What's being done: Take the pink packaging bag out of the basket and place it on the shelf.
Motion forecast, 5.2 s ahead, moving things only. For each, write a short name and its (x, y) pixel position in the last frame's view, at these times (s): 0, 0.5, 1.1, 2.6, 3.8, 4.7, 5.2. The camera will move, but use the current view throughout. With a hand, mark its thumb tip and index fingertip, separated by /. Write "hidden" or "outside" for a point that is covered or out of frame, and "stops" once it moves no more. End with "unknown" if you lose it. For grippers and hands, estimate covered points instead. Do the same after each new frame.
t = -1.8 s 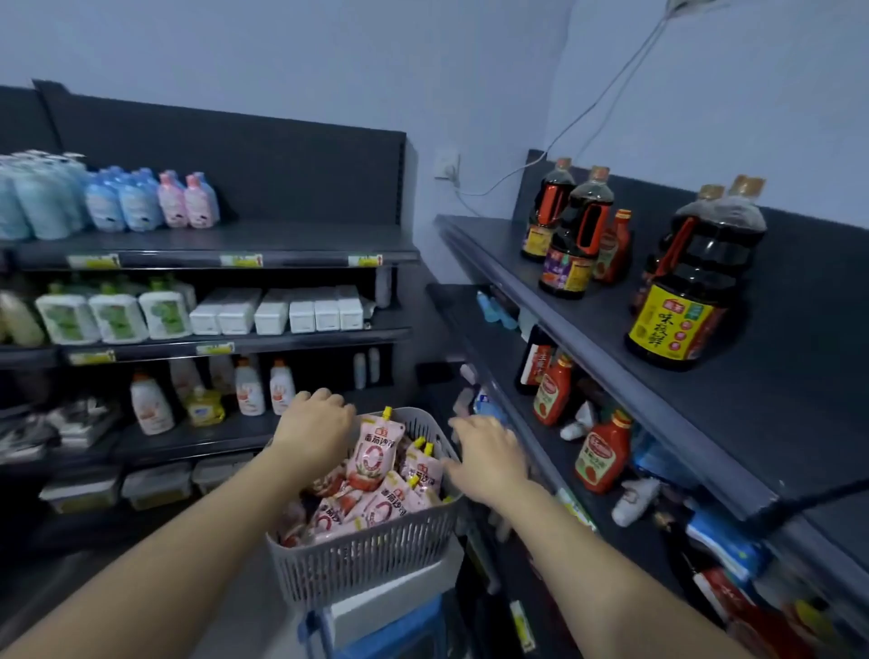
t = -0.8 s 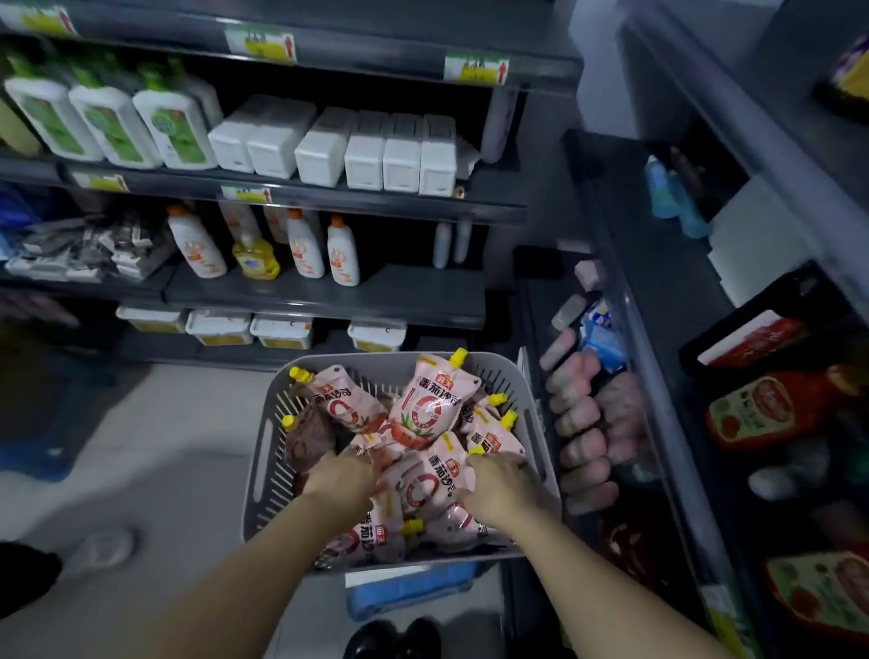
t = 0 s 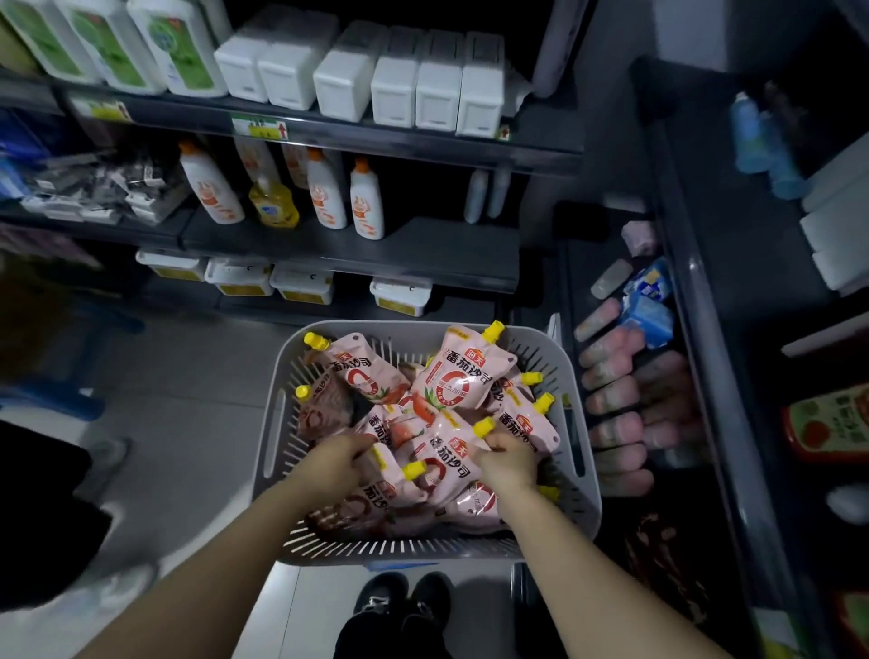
pink ketchup pouch with yellow cap: (380, 486) (400, 451) (536, 618) hidden hidden hidden hidden
pink ketchup pouch with yellow cap: (449, 458) (466, 458) outside hidden hidden hidden hidden
left hand: (361, 464)/(375, 463) (398, 427)/(402, 430) (562, 522)/(567, 563) unknown
right hand: (466, 448)/(471, 449) (479, 434)/(478, 433) (723, 631)/(707, 623) unknown

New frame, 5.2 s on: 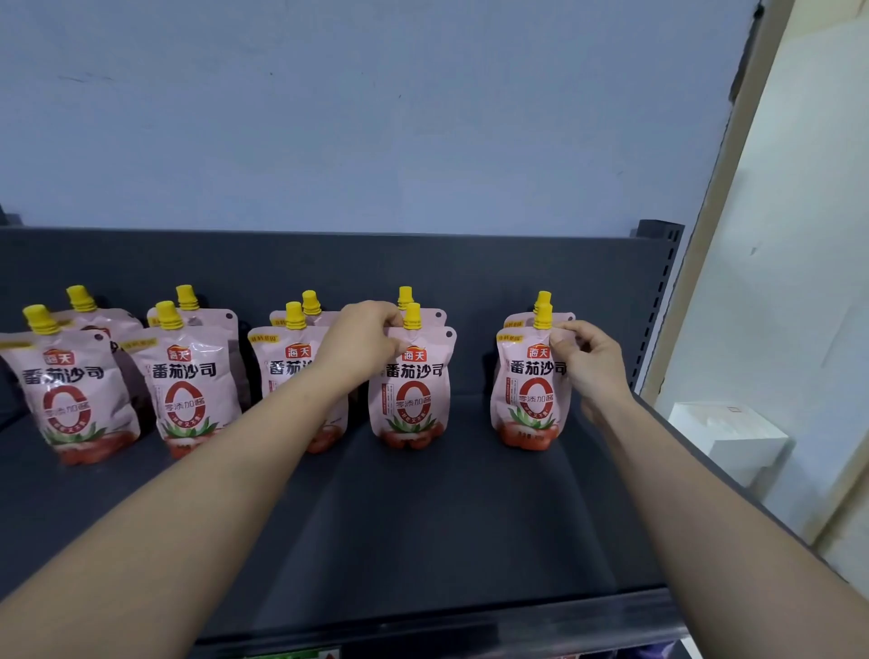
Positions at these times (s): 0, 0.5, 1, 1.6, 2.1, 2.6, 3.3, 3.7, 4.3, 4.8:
left hand: (407, 345)/(401, 330) (395, 301)/(398, 283) (418, 297)/(414, 298) (427, 263)/(419, 289) (429, 329)/(423, 323) (431, 331)/(431, 317) (418, 327)/(416, 295) (342, 316)/(338, 301) outside unknown
right hand: (553, 334)/(549, 330) (545, 329)/(543, 317) (539, 326)/(542, 317) (539, 326)/(542, 315) (543, 333)/(539, 323) (573, 335)/(562, 339) (561, 319)/(587, 293) (456, 334)/(488, 276) (55, 517)/(84, 430) outside

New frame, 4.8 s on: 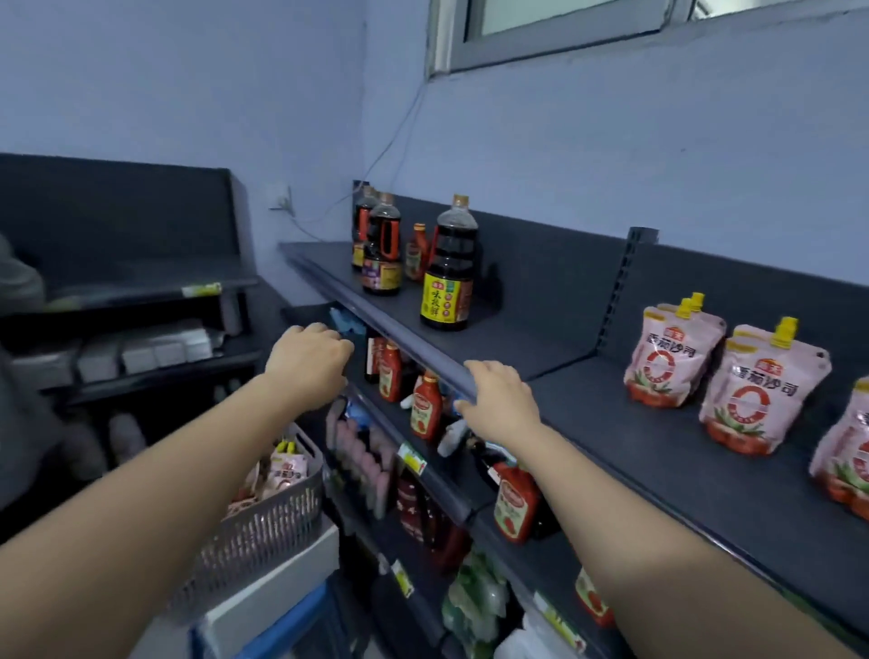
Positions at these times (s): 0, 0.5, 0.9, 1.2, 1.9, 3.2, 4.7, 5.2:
pink ketchup pouch with yellow cap: hidden (234, 465) (234, 465) (234, 465) (248, 462) (284, 370) (635, 378) (650, 387)
pink ketchup pouch with yellow cap: hidden (282, 480) (282, 480) (282, 480) (276, 493) (299, 390) (681, 380) (719, 396)
left hand: (346, 374)/(346, 352) (193, 414)/(197, 398) (183, 432)/(184, 426) (197, 448)/(192, 447) (237, 448)/(224, 445) (270, 350)/(275, 340) (627, 322)/(626, 322) (641, 334)/(643, 330)
right hand: (456, 398)/(466, 367) (290, 418)/(301, 393) (272, 435)/(277, 422) (272, 449)/(275, 433) (282, 468)/(288, 462) (307, 370)/(302, 366) (724, 344)/(714, 339) (766, 364)/(758, 362)

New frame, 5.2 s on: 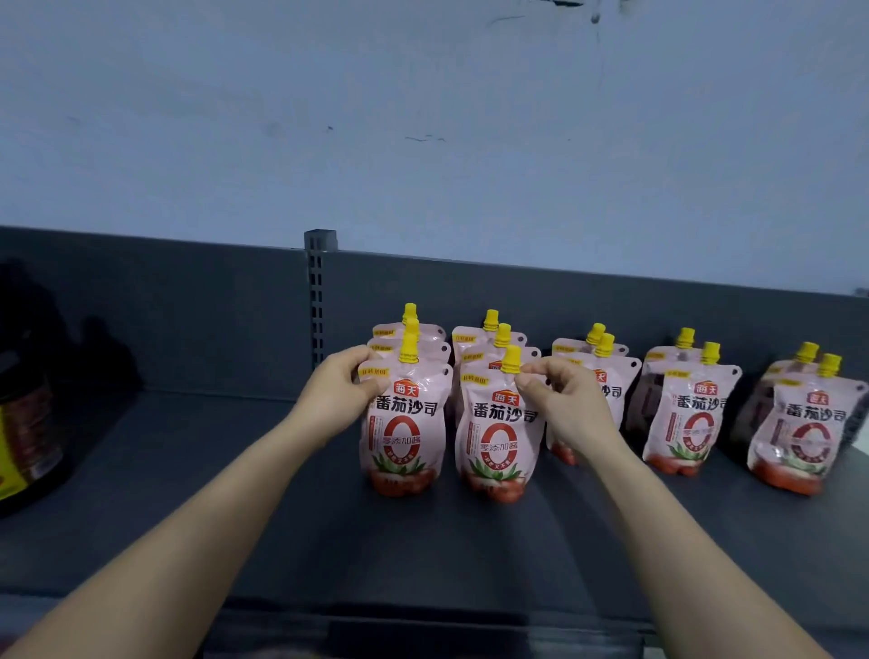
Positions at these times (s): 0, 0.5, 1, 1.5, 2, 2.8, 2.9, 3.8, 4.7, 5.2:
left hand: (385, 381)/(389, 379) (378, 373)/(382, 378) (374, 383)/(375, 345) (139, 504)/(123, 430) unknown
right hand: (516, 376)/(515, 380) (516, 375)/(516, 377) (507, 368)/(522, 322) (270, 480)/(267, 383) outside unknown

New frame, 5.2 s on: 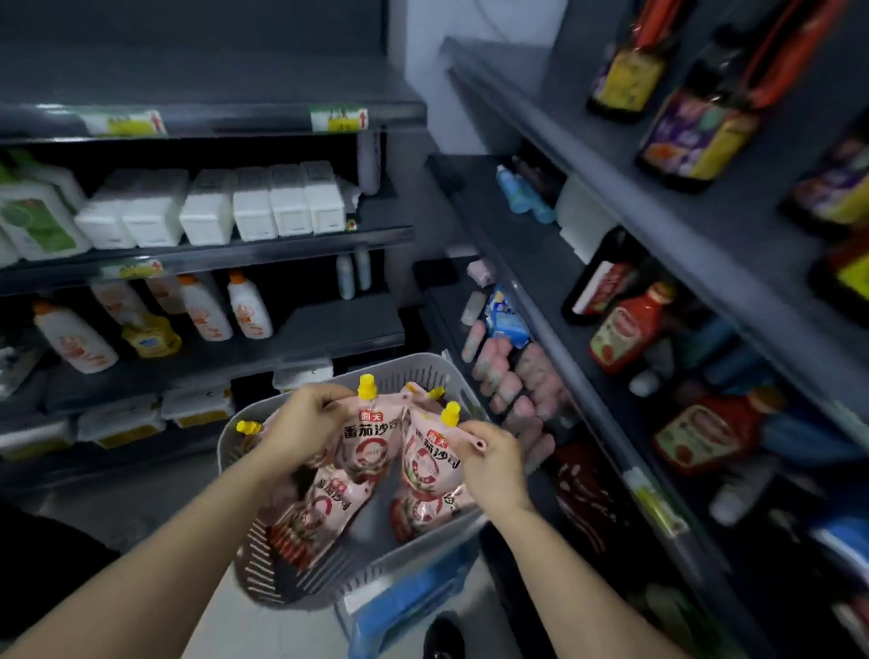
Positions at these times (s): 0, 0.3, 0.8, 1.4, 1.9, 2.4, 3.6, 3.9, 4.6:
pink ketchup pouch with yellow cap: (369, 436) (465, 428) outside hidden hidden hidden hidden hidden hidden
pink ketchup pouch with yellow cap: (433, 455) (534, 477) outside hidden hidden hidden hidden hidden hidden
left hand: (359, 405)/(358, 426) (453, 377)/(470, 381) outside unknown
right hand: (447, 439)/(446, 440) (566, 447)/(557, 448) outside unknown

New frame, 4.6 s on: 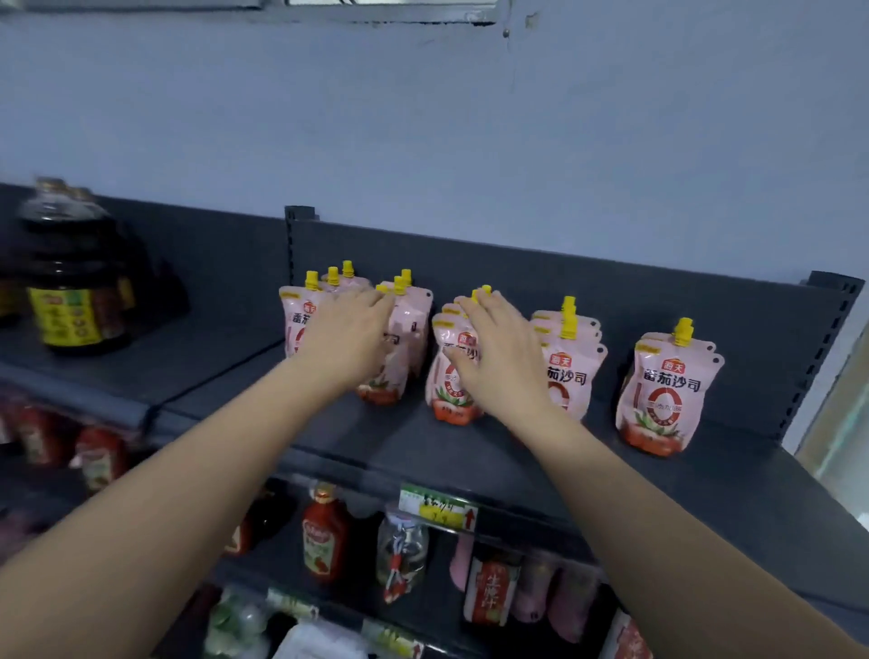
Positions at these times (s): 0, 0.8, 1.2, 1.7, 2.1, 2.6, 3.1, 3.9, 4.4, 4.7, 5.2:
pink ketchup pouch with yellow cap: hidden hidden hidden outside outside outside outside outside outside outside (82, 560)
pink ketchup pouch with yellow cap: hidden hidden hidden outside outside outside outside outside outside outside (172, 616)
left hand: (390, 337)/(384, 310) outside outside outside outside outside outside outside outside outside (72, 492)/(51, 495)
right hand: (450, 346)/(464, 297) outside outside outside outside outside outside outside outside outside (229, 512)/(201, 540)

